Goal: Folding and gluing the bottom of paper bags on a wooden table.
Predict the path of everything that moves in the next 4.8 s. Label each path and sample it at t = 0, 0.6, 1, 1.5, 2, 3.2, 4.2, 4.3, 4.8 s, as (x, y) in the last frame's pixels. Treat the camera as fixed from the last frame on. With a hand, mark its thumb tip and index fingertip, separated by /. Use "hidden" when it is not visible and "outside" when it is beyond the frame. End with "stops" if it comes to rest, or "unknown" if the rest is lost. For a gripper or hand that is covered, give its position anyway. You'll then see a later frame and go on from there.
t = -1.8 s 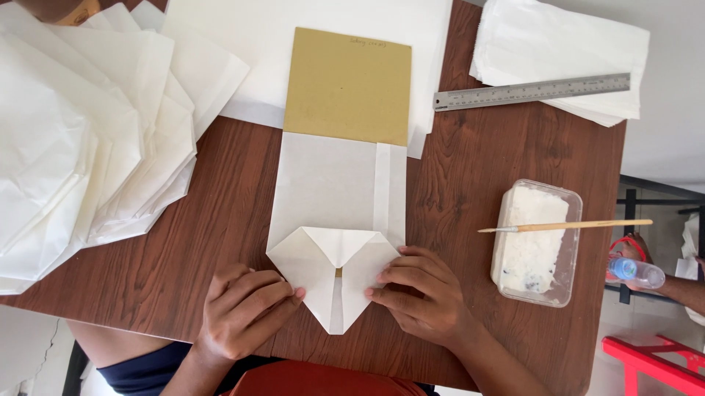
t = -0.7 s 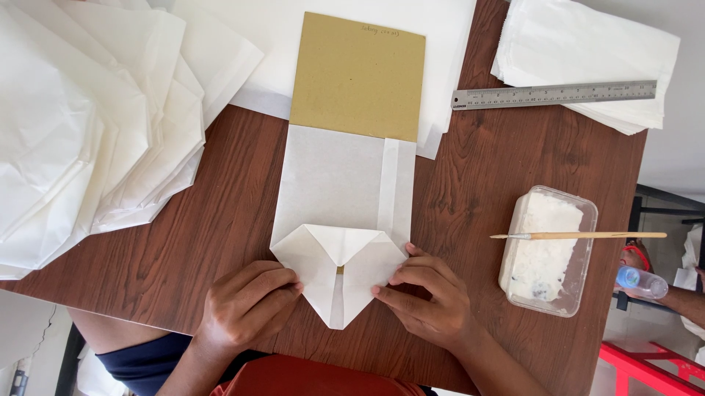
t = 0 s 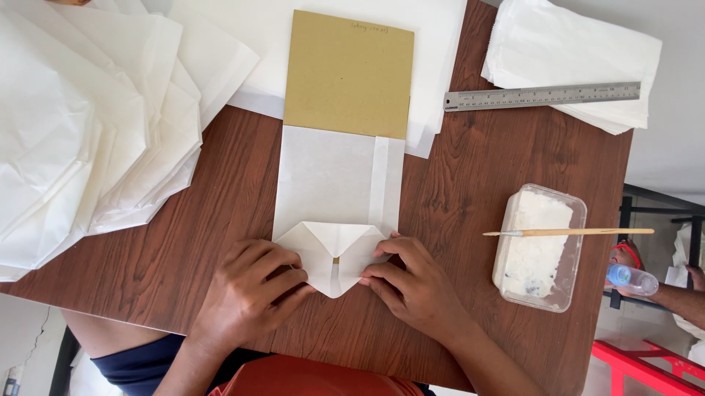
white paper bag with cardboard insert: (338, 209) (339, 203) (339, 201) (337, 200) (341, 198) (340, 200) (336, 225) (338, 225) (331, 219)
left hand: (314, 280)/(301, 282) (316, 270)/(304, 273) (319, 264)/(307, 265) (321, 248)/(307, 259) (313, 248)/(304, 256) (293, 278)/(294, 255) (295, 343)/(314, 314) (292, 346)/(310, 322) (272, 333)/(277, 308)
right hand: (364, 277)/(367, 274) (360, 268)/(364, 261) (354, 265)/(359, 261) (353, 262)/(359, 260) (343, 246)/(354, 232) (349, 257)/(352, 219) (384, 296)/(385, 292) (460, 291)/(452, 291) (615, 336)/(612, 326)

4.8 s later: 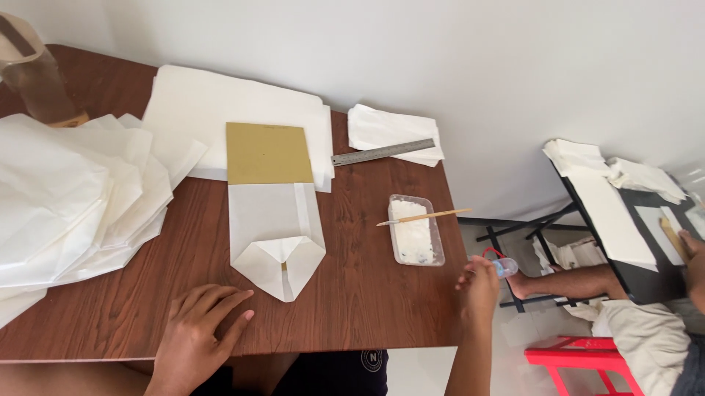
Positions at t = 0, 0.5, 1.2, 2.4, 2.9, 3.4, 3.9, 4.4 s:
white paper bag with cardboard insert: (277, 235) (277, 235) (277, 235) (205, 266) (293, 216) stops
wooden glue brush: (425, 216) (423, 215) (420, 207) (497, 229) (492, 222) (460, 213) (388, 235) (359, 265)
left hand: (248, 315)/(249, 294) (242, 317)/(245, 299) (237, 211)/(211, 176) (145, 218)/(146, 197) (280, 201)/(254, 158) (276, 179)/(245, 149) (283, 233)/(281, 187) (282, 236)/(278, 188)
right hand: (474, 263)/(471, 259) (452, 199)/(437, 216) (445, 185)/(436, 195) (505, 211)/(493, 222) (507, 208)/(491, 217) (491, 198)/(474, 204) (404, 223)/(391, 231) (390, 251)/(376, 255)

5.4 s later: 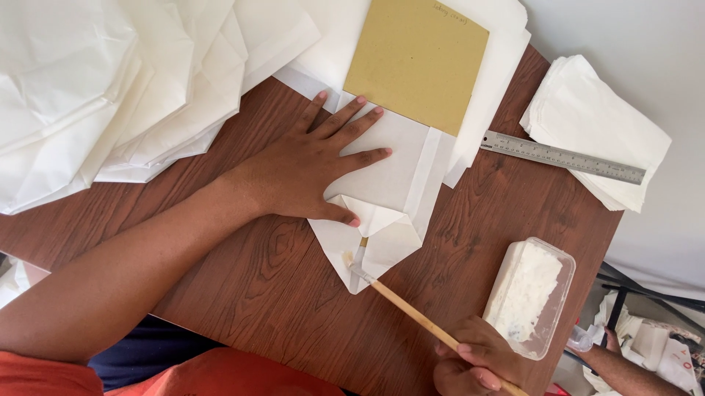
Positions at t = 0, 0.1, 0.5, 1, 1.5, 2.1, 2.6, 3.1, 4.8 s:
wooden glue brush: (438, 332) (439, 336) (453, 329) (449, 340) (471, 339) (442, 337) (511, 330) (445, 339) (681, 392)
right hand: (491, 371)/(465, 342) (487, 366)/(469, 348) (531, 393)/(494, 357) (519, 386)/(494, 366) (528, 377)/(492, 351) (472, 379)/(475, 372) (550, 340)/(510, 332) (452, 353)/(459, 370) outside/(655, 373)

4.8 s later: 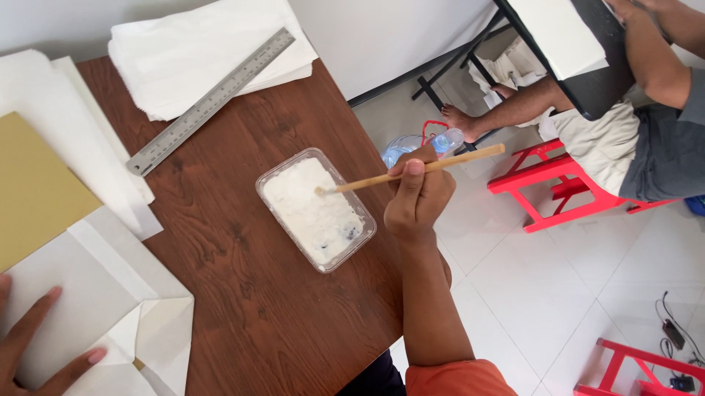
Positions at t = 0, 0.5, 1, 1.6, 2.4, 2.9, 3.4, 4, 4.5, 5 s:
wooden glue brush: (410, 173) (433, 162) (268, 332) (266, 355) (261, 337) (245, 368) (242, 362) (243, 349) (257, 347) (341, 217)
right hand: (421, 161)/(397, 176) (469, 133)/(442, 161) (306, 329)/(305, 318) (310, 351)/(307, 343) (318, 330)/(310, 325) (294, 364)/(280, 355) (294, 353)/(259, 354) (267, 348)/(247, 344) (287, 344)/(267, 342) (371, 191)/(351, 218)

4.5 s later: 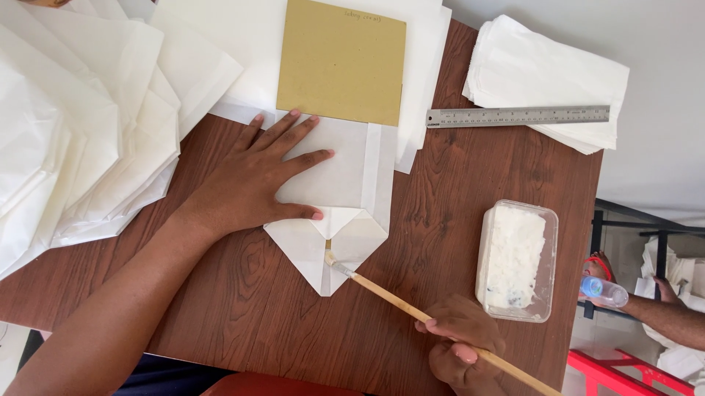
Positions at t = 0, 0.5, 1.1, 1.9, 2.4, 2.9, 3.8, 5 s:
white paper bag with cardboard insert: (332, 198) (333, 197) (329, 193) (327, 202) (322, 217) (324, 213) (336, 223) (330, 216)
wooden glue brush: (438, 327) (569, 296) (542, 251) (548, 260) stops
left hand: (321, 215)/(329, 154) (319, 214)/(331, 152) (324, 224)/(328, 154) (323, 218)/(325, 156) (321, 203)/(326, 153) (306, 217)/(308, 201) (299, 294)/(296, 296) (312, 266)/(298, 278)
right hand: (470, 350)/(432, 325) (623, 304)/(562, 300) (610, 247)/(565, 252) (422, 347)/(419, 345) (335, 312)/(332, 323) (339, 301)/(344, 302) (356, 293)/(361, 293) (346, 276)/(354, 274)

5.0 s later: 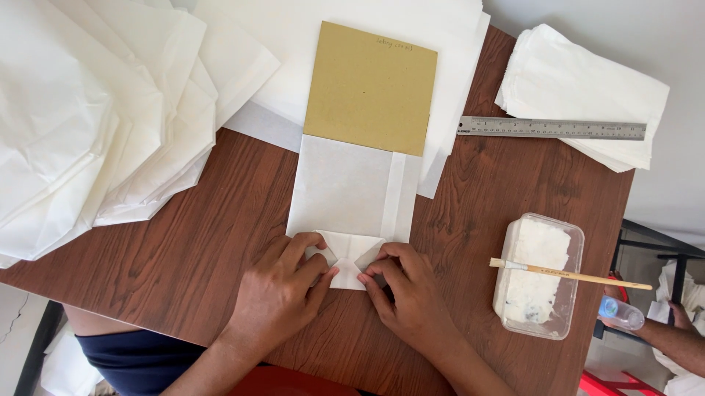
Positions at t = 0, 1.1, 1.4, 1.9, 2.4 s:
left hand: (332, 263)/(317, 273) (324, 267)/(326, 244) (321, 285)/(334, 231) (330, 300)/(332, 282) (326, 324)/(329, 287)
right hand: (364, 275)/(372, 273) (349, 278)/(371, 244) (352, 257)/(367, 232) (345, 307)/(363, 294) (391, 260)/(422, 235)

